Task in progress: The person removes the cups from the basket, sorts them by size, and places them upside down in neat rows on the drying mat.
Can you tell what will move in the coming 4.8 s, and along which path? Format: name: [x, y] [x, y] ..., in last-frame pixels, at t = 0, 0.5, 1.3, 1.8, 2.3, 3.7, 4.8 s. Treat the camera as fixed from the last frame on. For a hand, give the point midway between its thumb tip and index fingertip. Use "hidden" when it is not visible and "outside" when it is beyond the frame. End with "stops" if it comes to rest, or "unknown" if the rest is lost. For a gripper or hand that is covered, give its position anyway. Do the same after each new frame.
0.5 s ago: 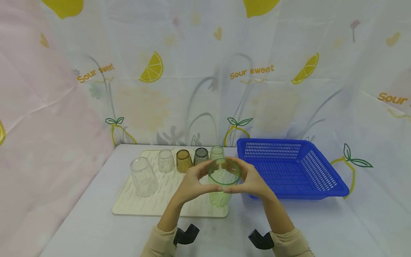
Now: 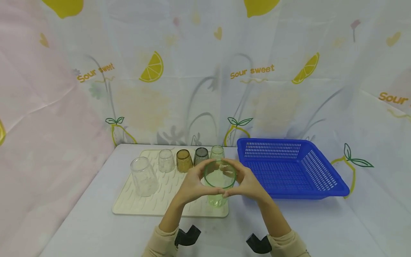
tall green glass: [218, 183] [216, 183] [214, 179] [224, 178] [224, 178] [206, 167] [197, 170]
left hand: [217, 175] [215, 173] [204, 170] [197, 181] [206, 191] [140, 205] [119, 207]
right hand: [218, 176] [214, 190] [218, 192] [236, 173] [237, 166] [204, 155] [192, 158]

